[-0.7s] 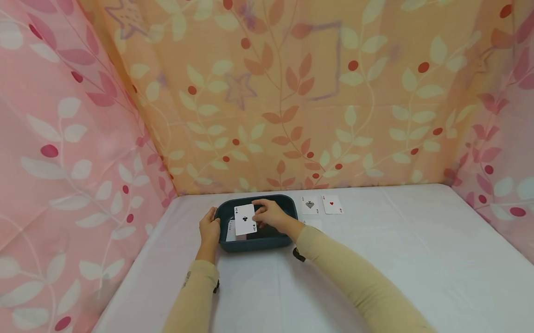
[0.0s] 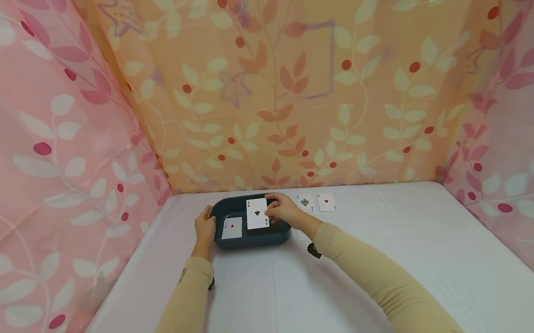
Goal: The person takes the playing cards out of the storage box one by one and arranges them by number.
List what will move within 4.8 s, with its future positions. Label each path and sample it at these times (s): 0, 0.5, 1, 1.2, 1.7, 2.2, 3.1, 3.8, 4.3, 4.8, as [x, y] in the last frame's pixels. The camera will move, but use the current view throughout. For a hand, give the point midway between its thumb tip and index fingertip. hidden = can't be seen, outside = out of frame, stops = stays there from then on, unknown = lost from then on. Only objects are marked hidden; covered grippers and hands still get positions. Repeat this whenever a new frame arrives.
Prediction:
ace of clubs playing card: [257, 214] [265, 213] [278, 213] [283, 212] [293, 213] [301, 213] [318, 218] [329, 222] [335, 227] [335, 229]
right hand: [263, 205] [272, 205] [285, 205] [289, 205] [300, 205] [309, 205] [325, 210] [337, 216] [344, 221] [345, 223]

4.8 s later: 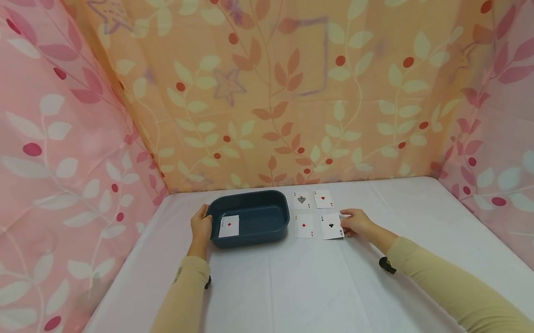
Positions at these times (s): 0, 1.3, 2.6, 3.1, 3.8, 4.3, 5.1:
ace of clubs playing card: [331, 226] [331, 227] [331, 227] [333, 226] [348, 202] [346, 196] [345, 194]
right hand: [342, 220] [314, 204] [337, 216] [340, 225] [356, 202] [352, 195] [308, 225]

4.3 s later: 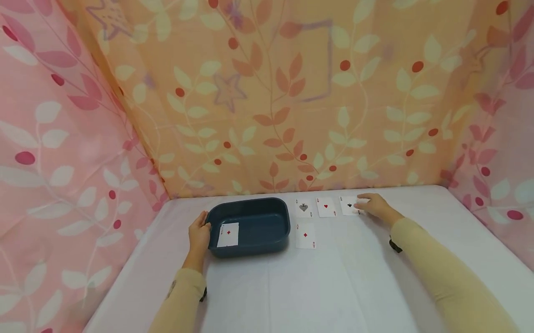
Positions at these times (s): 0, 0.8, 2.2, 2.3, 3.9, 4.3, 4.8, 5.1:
ace of diamonds playing card: [305, 235] [306, 235] [327, 222] [339, 217] [376, 205] stops
right hand: [356, 203] [310, 234] [337, 217] [348, 213] [387, 200] [389, 197] [362, 198] [342, 200]

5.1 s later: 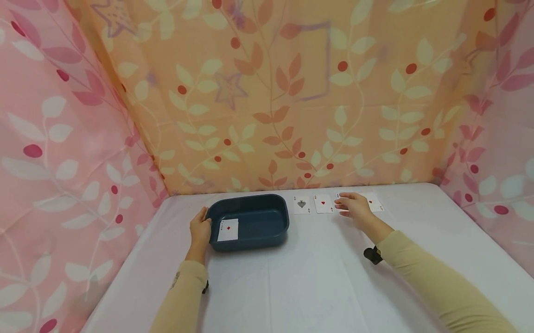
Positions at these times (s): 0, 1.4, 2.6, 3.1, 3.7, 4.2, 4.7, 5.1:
two of diamonds playing card: [229, 231] [229, 231] [229, 231] [228, 231] [239, 223] [262, 217] [281, 217] [297, 218]
right hand: [339, 197] [263, 210] [233, 235] [231, 230] [242, 214] [267, 208] [287, 208] [304, 209]

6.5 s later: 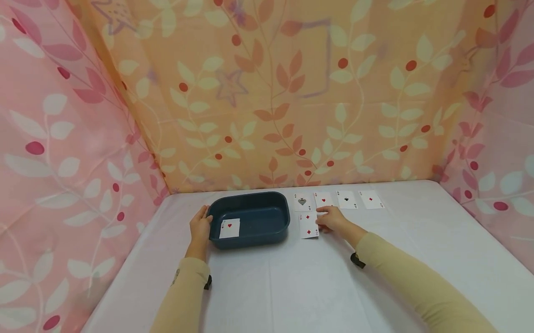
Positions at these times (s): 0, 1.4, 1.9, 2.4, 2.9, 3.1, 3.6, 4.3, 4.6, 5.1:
two of hearts playing card: [229, 228] [229, 228] [229, 228] [229, 228] [229, 228] [229, 228] [229, 230] [230, 229] [229, 227] [241, 220]
right hand: [316, 218] [317, 224] [308, 208] [280, 202] [248, 211] [243, 216] [232, 229] [234, 229] [234, 223] [245, 209]

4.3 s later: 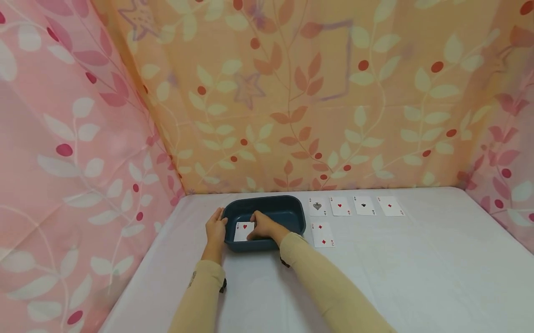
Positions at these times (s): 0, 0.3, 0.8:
two of hearts playing card: [244, 231] [244, 230] [256, 223]
right hand: [248, 232] [248, 226] [260, 213]

